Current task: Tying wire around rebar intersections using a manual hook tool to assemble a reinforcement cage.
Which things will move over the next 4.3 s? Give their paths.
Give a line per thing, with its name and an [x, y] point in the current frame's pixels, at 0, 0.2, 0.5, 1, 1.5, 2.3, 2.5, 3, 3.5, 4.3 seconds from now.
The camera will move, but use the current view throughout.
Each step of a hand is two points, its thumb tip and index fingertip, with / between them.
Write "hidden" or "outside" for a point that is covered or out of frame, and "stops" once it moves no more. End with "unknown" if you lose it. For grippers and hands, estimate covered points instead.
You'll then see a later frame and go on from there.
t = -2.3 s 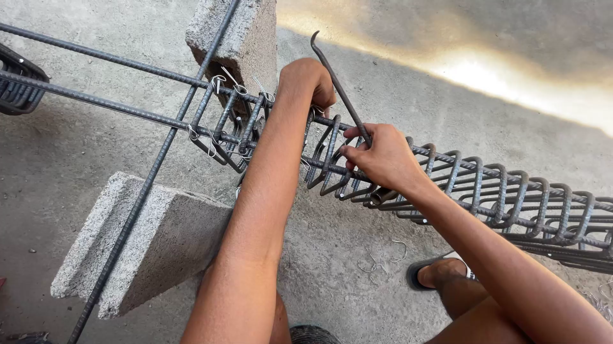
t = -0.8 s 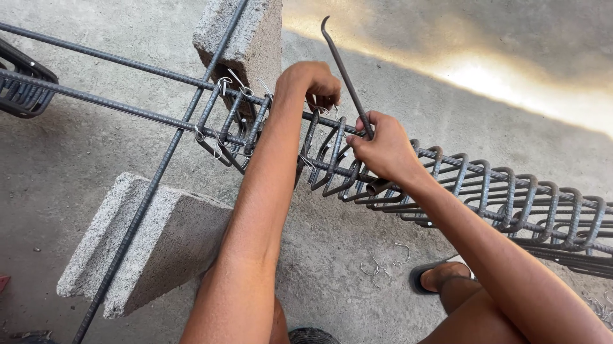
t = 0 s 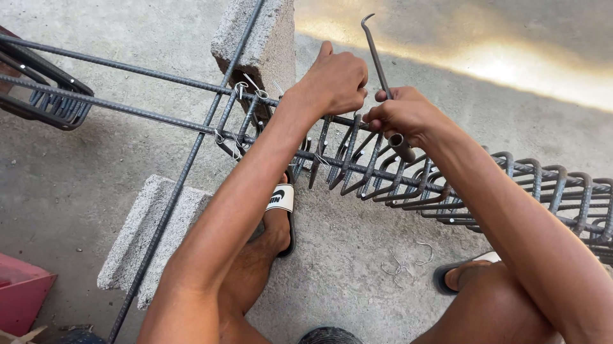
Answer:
metal T-handle hook tool: [383, 84] [382, 82] [379, 82] [414, 89] [456, 202] [409, 214] [391, 201] [387, 196] [390, 199] [390, 202]
thin silver tie wire: [361, 117] [364, 117] [367, 117] [372, 118] [361, 120] [344, 123] [343, 122] [339, 118] [341, 118] [348, 120]
left hand: [355, 87]/[346, 100] [368, 116]/[350, 110] [365, 124]/[355, 114] [372, 127]/[353, 107] [372, 121]/[338, 116] [355, 109]/[342, 107] [350, 114]/[341, 118] [349, 112]/[341, 120] [345, 112]/[344, 117] [347, 114]/[347, 111]
right hand: [367, 116]/[378, 103] [371, 108]/[373, 102] [369, 103]/[366, 111] [400, 111]/[401, 118] [468, 216]/[447, 235] [422, 230]/[412, 252] [407, 217]/[386, 227] [403, 210]/[380, 219] [403, 214]/[384, 227] [398, 220]/[388, 233]

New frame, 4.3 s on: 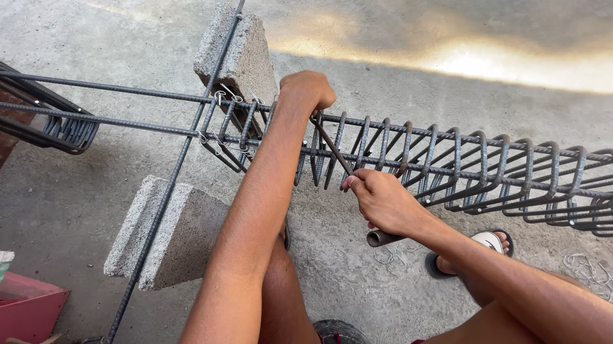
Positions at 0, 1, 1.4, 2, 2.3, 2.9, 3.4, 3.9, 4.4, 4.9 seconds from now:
metal T-handle hook tool: [347, 169] [353, 169] [341, 173] [346, 167] [350, 173] [360, 166] [366, 170] [371, 173] [369, 175] [364, 181]
left hand: [314, 109]/[315, 107] [317, 103]/[316, 111] [318, 106]/[317, 109] [328, 97]/[308, 87] [319, 91]/[314, 87] [325, 91]/[311, 89] [324, 98]/[311, 94] [335, 102]/[324, 101] [340, 109]/[326, 104] [338, 116]/[327, 106]
right hand: [354, 182]/[350, 198] [367, 180]/[354, 193] [351, 184]/[339, 193] [355, 177]/[345, 189] [353, 215]/[341, 184] [400, 217]/[366, 182] [420, 220]/[377, 192] [435, 227]/[395, 215] [392, 280]/[384, 181] [386, 282]/[374, 192]

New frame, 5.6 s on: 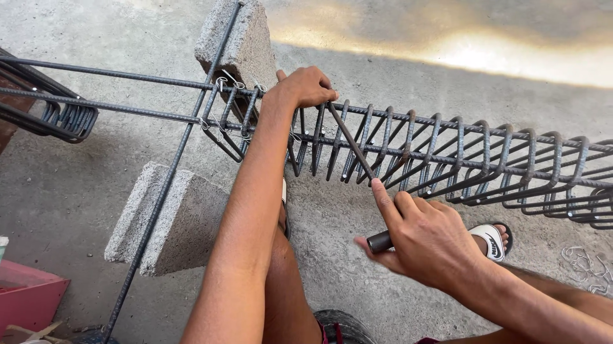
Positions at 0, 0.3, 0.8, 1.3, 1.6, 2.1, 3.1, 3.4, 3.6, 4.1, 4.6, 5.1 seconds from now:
metal T-handle hook tool: [365, 166] [365, 166] [368, 158] [372, 148] [380, 147] [391, 151] [398, 138] [399, 140] [398, 142] [395, 121] [420, 128] [413, 133]
left hand: [338, 93]/[328, 99] [341, 104]/[328, 101] [338, 88]/[328, 97] [332, 86]/[327, 96] [329, 87]/[325, 93] [328, 83]/[327, 87] [331, 81]/[331, 88] [334, 80]/[333, 88] [334, 83]/[334, 89] [322, 65]/[309, 69] [342, 108]/[318, 99] [336, 102]/[319, 96]
right hand: [359, 239]/[382, 179] [385, 215]/[383, 176] [386, 208]/[382, 163] [399, 195]/[390, 157] [403, 179]/[394, 157] [419, 169]/[403, 159] [436, 152]/[417, 150] [437, 153]/[416, 153] [434, 155]/[415, 154] [426, 145]/[418, 133] [460, 143]/[456, 138] [446, 150]/[440, 140]

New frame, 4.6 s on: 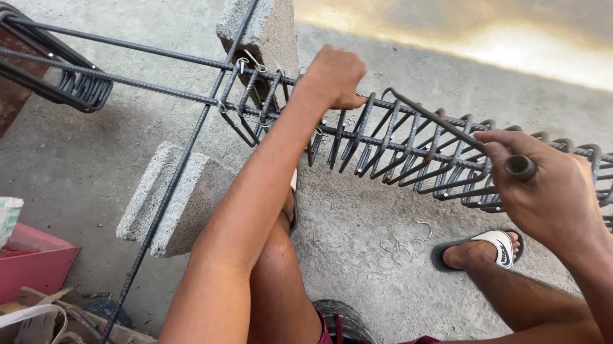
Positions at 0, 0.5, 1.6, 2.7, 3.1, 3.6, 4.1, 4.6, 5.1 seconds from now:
metal T-handle hook tool: [450, 128] [442, 133] [433, 139] [413, 141] [409, 143] [414, 144] [407, 142] [418, 116] [428, 115]
left hand: [364, 99]/[339, 89] [358, 92]/[339, 84] [352, 75]/[338, 80] [355, 70]/[342, 80] [352, 68]/[342, 81] [350, 70]/[340, 78] [348, 69]/[337, 76] [341, 58]/[336, 69] [345, 92]/[332, 104]
right hand: [494, 147]/[488, 141] [477, 154]/[471, 143] [476, 168]/[436, 154] [437, 196]/[431, 150] [444, 187]/[418, 151] [461, 173]/[414, 146] [450, 182]/[411, 150] [500, 142]/[497, 182] [489, 151]/[447, 167]

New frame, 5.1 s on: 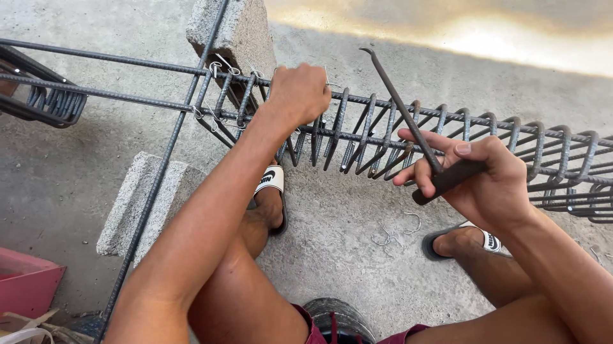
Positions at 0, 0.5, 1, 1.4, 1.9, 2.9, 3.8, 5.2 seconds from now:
metal T-handle hook tool: [405, 113] [366, 127] [355, 113] [386, 101] [466, 102] [447, 114] [447, 122] [441, 130]
left hand: [326, 91]/[314, 104] [322, 119]/[315, 123] [324, 118]/[318, 122] [325, 108]/[310, 119] [327, 154]/[325, 119] [325, 150]/[320, 131] [336, 153]/[336, 133] [336, 151]/[346, 116]
right hand: [466, 147]/[426, 165] [390, 134]/[363, 129] [374, 128]/[354, 124] [415, 107]/[388, 107] [526, 117]/[479, 110] [505, 136]/[453, 131] [507, 157]/[457, 148] [493, 168]/[447, 152]

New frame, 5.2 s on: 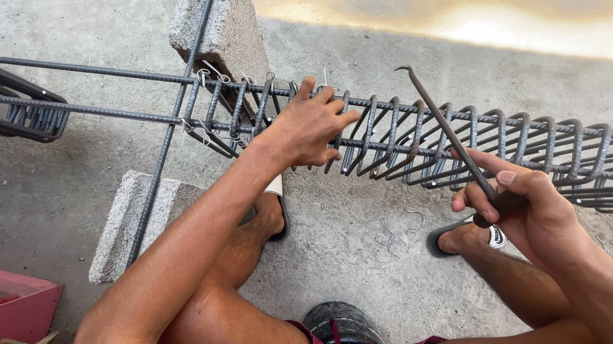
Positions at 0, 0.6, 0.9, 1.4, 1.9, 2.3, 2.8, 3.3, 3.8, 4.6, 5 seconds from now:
metal T-handle hook tool: [449, 133] [443, 124] [439, 115] [434, 115] [450, 119] [453, 120] [462, 122] [468, 128] [461, 126] [461, 125] [451, 127]
left hand: [337, 155]/[345, 118] [285, 109]/[299, 92] [295, 119]/[291, 102] [301, 116]/[288, 125] [306, 156]/[292, 107] [282, 136]/[290, 125] [286, 131]/[276, 133] [292, 139]/[274, 121] [304, 135]/[287, 131] [302, 125]/[286, 137] [319, 124]/[291, 127]
right hand: [508, 174]/[456, 155] [504, 160]/[449, 147] [502, 149]/[450, 136] [496, 146]/[445, 136] [514, 154]/[460, 139] [517, 160]/[459, 143] [528, 171]/[469, 148] [534, 174]/[473, 150] [528, 172]/[469, 148] [530, 171]/[471, 146] [569, 166]/[461, 146]

